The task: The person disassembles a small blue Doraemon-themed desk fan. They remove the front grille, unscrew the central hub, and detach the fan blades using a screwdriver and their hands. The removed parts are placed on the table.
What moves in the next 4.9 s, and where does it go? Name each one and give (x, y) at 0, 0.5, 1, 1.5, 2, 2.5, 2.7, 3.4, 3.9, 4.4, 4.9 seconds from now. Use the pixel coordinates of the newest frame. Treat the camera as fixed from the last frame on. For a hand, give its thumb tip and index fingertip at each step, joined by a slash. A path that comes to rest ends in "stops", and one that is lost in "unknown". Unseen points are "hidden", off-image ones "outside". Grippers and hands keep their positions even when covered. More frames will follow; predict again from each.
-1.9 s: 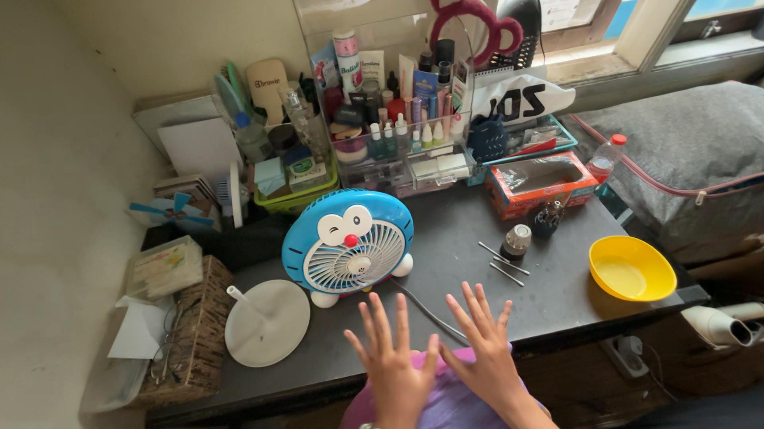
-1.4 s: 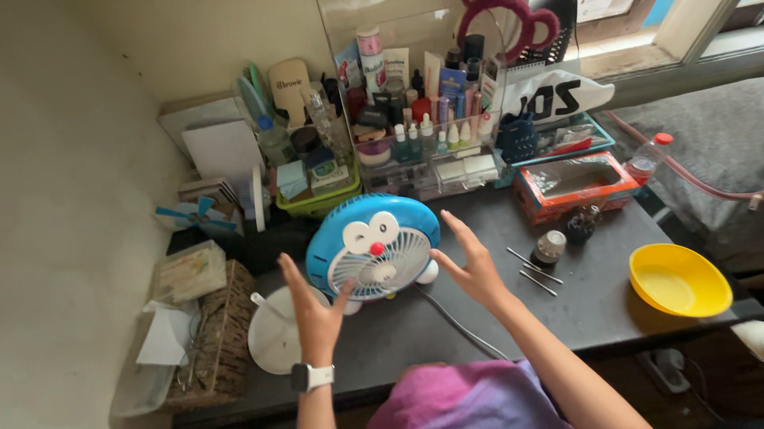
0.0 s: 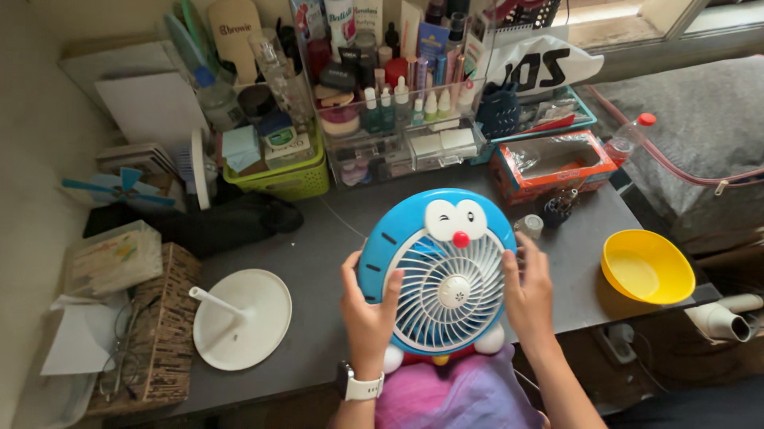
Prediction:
blue Doraemon desk fan: (439, 274) (422, 269) (426, 270) (431, 274) (429, 273) (428, 272) (427, 272) (427, 273) (431, 277) (431, 278) (439, 278)
small white hub cap: (454, 292) (433, 286) (437, 286) (443, 292) (440, 290) (438, 287) (438, 289) (438, 291) (442, 294) (499, 287) (299, 379)
left hand: (399, 271)/(369, 253) (370, 267)/(348, 256) (377, 269)/(352, 257) (380, 270)/(357, 256) (377, 271)/(353, 258) (373, 270)/(349, 259) (372, 270)/(350, 259) (375, 270)/(352, 258) (380, 273)/(355, 258) (380, 272)/(356, 256) (385, 271)/(362, 259)
right hand: (508, 255)/(515, 239) (429, 305)/(461, 279) (425, 303)/(449, 278) (446, 309)/(461, 277) (436, 304)/(453, 272) (434, 301)/(439, 273) (436, 313)/(444, 275) (434, 309)/(430, 282) (435, 312)/(431, 289) (524, 283)/(492, 259) (304, 394)/(318, 367)

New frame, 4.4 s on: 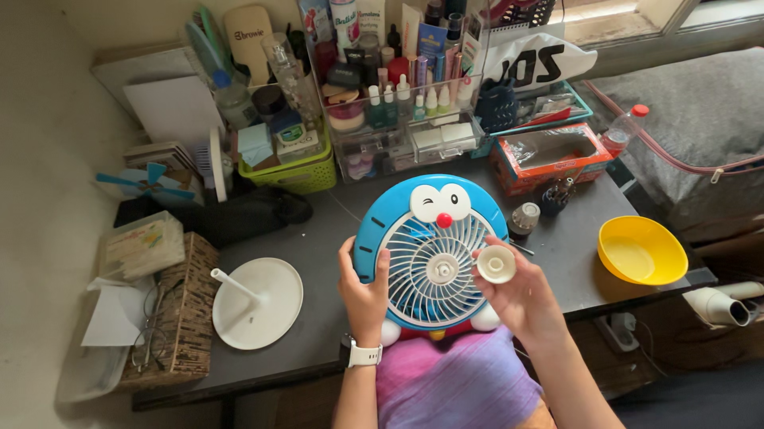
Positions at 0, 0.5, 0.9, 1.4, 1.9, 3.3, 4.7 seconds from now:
blue Doraemon desk fan: (432, 256) (440, 257) (428, 256) (421, 252) (427, 253) (448, 257) (440, 244)
small white hub cap: (495, 263) (321, 345) (301, 301) (283, 262) (296, 275) stops
white round base with post: (258, 303) (258, 303) (258, 303) (258, 303) (258, 303) (299, 301) (313, 289)
left hand: (385, 250)/(363, 238) (390, 251)/(368, 242) (377, 251)/(356, 241) (365, 253)/(348, 246) (373, 251)/(353, 244) (401, 250)/(377, 237) (454, 272)/(452, 253)
right hand: (518, 258)/(489, 239) (317, 364)/(329, 340) (272, 317)/(268, 304) (284, 279)/(285, 277) (294, 299)/(291, 299) (306, 264)/(305, 261) (514, 212)/(506, 200)

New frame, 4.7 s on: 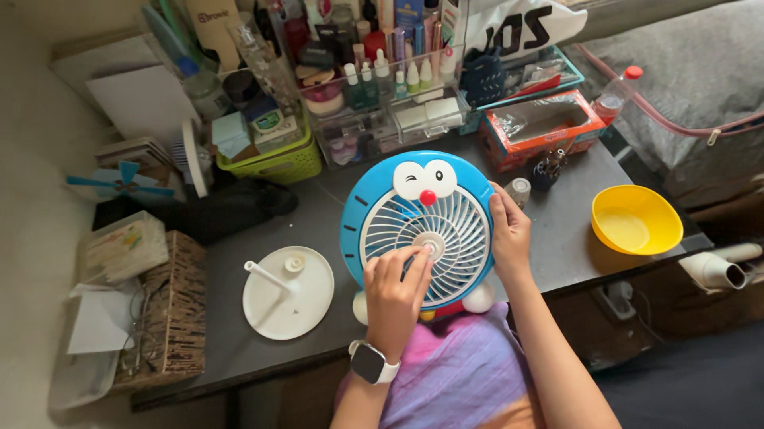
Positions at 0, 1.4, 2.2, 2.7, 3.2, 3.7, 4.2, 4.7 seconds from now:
blue Doraemon desk fan: (420, 235) (421, 239) (397, 228) stops
green and orange screwdriver handle: (555, 160) (555, 161) (586, 116) (551, 228) (444, 238) (438, 233) (439, 213) (444, 237)
black round screwdriver bit holder: (546, 174) (546, 174) (546, 174) (546, 174) (546, 174) (547, 169) (497, 255) (494, 264)
left hand: (432, 267)/(427, 248) (431, 260)/(371, 199) (336, 205)/(328, 198) (334, 208)/(313, 194) (451, 240)/(459, 256) (444, 238)/(454, 252) (472, 243)/(475, 212) (472, 261)/(480, 240)
right hand: (496, 197)/(488, 184) (561, 139)/(566, 138) (611, 95)/(615, 90) (569, 190)/(564, 186) (572, 157)/(572, 147) (528, 175)/(553, 161) (495, 290)/(485, 235) (487, 294)/(481, 234)

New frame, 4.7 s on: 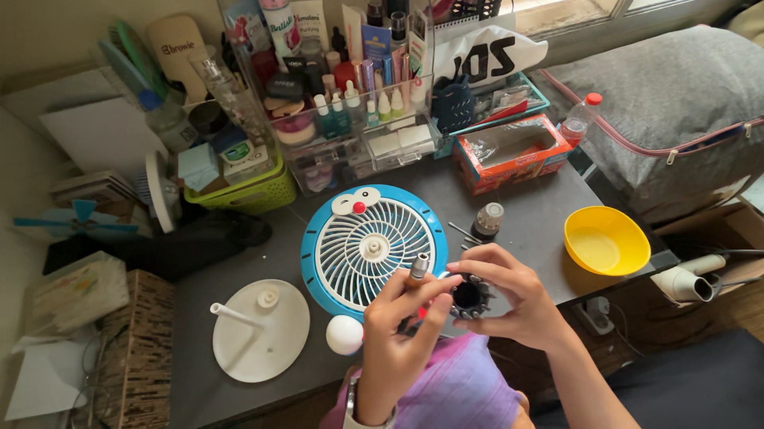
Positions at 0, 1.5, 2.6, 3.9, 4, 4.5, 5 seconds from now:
green and orange screwdriver handle: (417, 273) (393, 283) (401, 295) (397, 315) (392, 313) (417, 289) (408, 313)
black round screwdriver bit holder: (469, 296) (458, 296) (452, 294) (457, 292) (457, 292) (451, 295) (449, 293)
left hand: (445, 299)/(452, 277) (430, 300)/(431, 283) (435, 313)/(435, 297) (445, 339)/(431, 326) (439, 335)/(428, 321) (442, 312)/(442, 293) (436, 333)/(434, 314)

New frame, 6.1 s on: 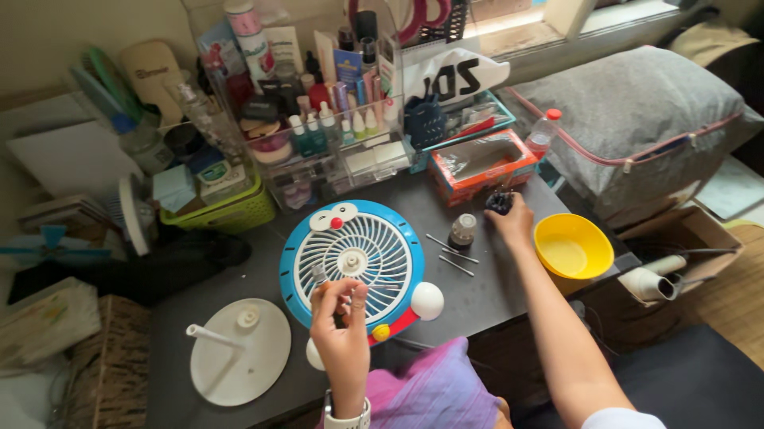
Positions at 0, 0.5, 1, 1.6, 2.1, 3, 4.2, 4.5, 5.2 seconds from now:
green and orange screwdriver handle: (321, 284) (349, 281) (379, 312) (385, 355) (377, 346) (384, 313) (368, 331) (369, 341) (370, 351)
thin metal screwdriver bit: (380, 287) (405, 300) (419, 270) (352, 326) (348, 307) (391, 292) (347, 292) (344, 296) (352, 309)
left hand: (366, 288)/(358, 289) (391, 299)/(383, 296) (375, 312)/(383, 293) (339, 331)/(360, 315) (342, 317)/(343, 303) (392, 308)/(396, 299) (353, 307)/(352, 296) (354, 308)/(369, 302) (354, 312)/(349, 299)
right hand: (486, 211)/(507, 195) (428, 305)/(420, 289) (431, 273)/(420, 266) (404, 332)/(398, 371) (397, 341)/(383, 357) (406, 265)/(393, 252) (385, 339)/(382, 305) (379, 360)/(377, 334) (382, 368)/(374, 344)

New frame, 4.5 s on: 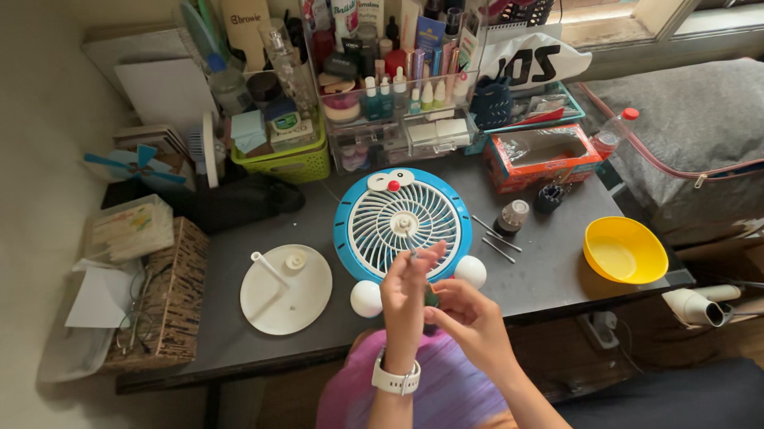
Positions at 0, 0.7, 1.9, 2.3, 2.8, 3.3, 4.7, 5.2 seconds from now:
blue Doraemon desk fan: (402, 231) (402, 231) (402, 231) (409, 232) (415, 239) (426, 237) (433, 236) (427, 233)
green and orange screwdriver handle: (427, 293) (425, 303) (500, 291) (502, 265) (502, 293) (515, 286) (469, 263) (462, 261)
thin metal screwdriver bit: (409, 248) (414, 261) (493, 251) (495, 234) (503, 254) (479, 260) (452, 253) (446, 249)
left hand: (422, 258)/(433, 257) (420, 263)/(413, 252) (348, 213)/(329, 206) (347, 203)/(348, 211) (358, 219)/(353, 212) (380, 218)/(367, 211) (392, 217)/(376, 209) (383, 216)/(369, 210)
right hand: (432, 313)/(432, 291) (435, 321)/(427, 299) (498, 274)/(484, 277) (475, 262)/(489, 264) (474, 298)/(481, 275) (523, 304)/(525, 281) (506, 292)/(472, 253) (482, 274)/(486, 268)

